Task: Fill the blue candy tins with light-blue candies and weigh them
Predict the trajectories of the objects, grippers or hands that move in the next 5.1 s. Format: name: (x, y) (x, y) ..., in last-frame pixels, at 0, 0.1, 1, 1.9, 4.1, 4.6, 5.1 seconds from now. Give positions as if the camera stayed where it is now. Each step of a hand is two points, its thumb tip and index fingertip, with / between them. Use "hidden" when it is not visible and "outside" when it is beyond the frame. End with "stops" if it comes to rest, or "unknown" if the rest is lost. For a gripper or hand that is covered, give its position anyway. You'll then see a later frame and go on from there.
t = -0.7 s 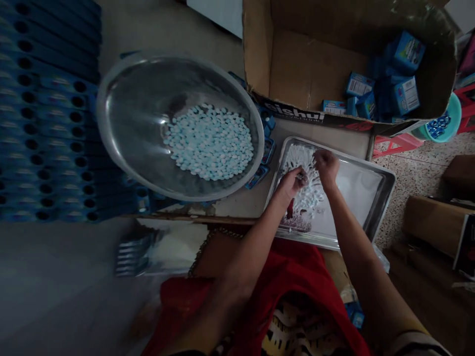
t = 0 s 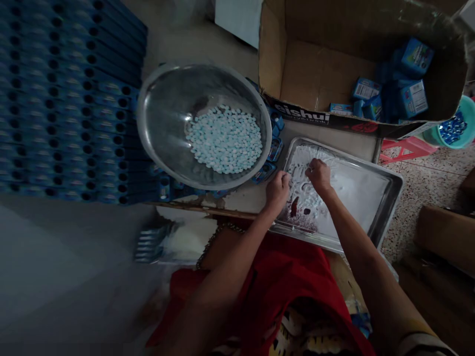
left hand: (291, 175)/(291, 176) (289, 175)/(290, 182) (287, 185)/(290, 189) (301, 186)/(303, 187) (273, 160)/(266, 170) (296, 217)/(294, 213) (290, 202)/(294, 195)
right hand: (310, 171)/(308, 169) (303, 179)/(304, 178) (288, 198)/(286, 195) (323, 183)/(321, 181) (337, 179)/(337, 177) (330, 212)/(332, 211) (313, 214)/(318, 213)

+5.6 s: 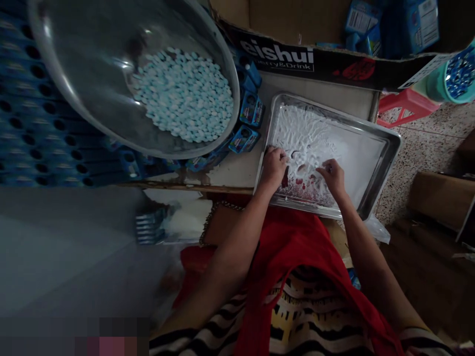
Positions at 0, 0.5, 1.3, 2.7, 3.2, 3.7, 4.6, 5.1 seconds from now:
left hand: (287, 160)/(286, 159) (288, 157)/(288, 157) (294, 162)/(295, 159) (294, 147)/(289, 151) (305, 161)/(304, 158) (299, 145)/(294, 147) (271, 124)/(271, 127) (297, 130)/(290, 105)
right hand: (316, 168)/(323, 166) (317, 168)/(317, 166) (317, 158)/(319, 157) (311, 156)/(311, 155) (319, 161)/(320, 164) (325, 156)/(326, 162) (319, 138)/(312, 149) (332, 123)/(308, 118)

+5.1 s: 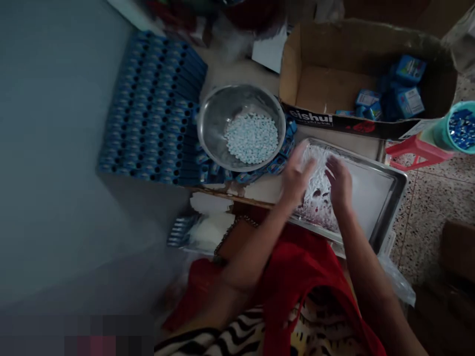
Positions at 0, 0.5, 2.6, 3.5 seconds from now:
rectangular steel tray: (344, 195) (344, 195) (354, 249) (343, 206)
left hand: (311, 159)/(309, 144) (335, 164)/(355, 154) (332, 191)/(330, 178) (309, 156)/(311, 160)
right hand: (336, 157)/(321, 153) (337, 206)/(338, 176) (389, 304)/(391, 299) (328, 166)/(324, 162)

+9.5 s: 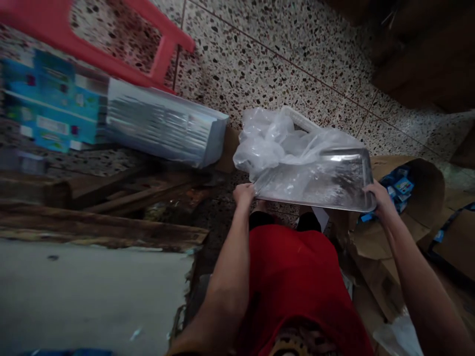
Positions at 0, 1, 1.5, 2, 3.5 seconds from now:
rectangular steel tray: (315, 183) (265, 225) (104, 234) outside outside
left hand: (261, 185)/(256, 184) (230, 312)/(228, 307) (129, 317)/(123, 319) (114, 350)/(115, 347) (169, 320)/(164, 322)

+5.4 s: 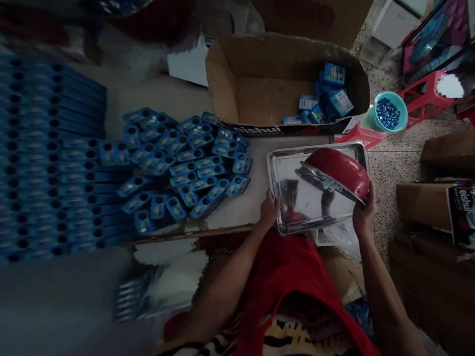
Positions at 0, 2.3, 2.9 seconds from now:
steel bowl with red outside: (335, 175) (294, 167) (305, 167)
pile of light-blue candies: (332, 184) (309, 191) (309, 191)
left hand: (280, 199)/(272, 191) (198, 208)/(177, 197) (215, 238)/(223, 235)

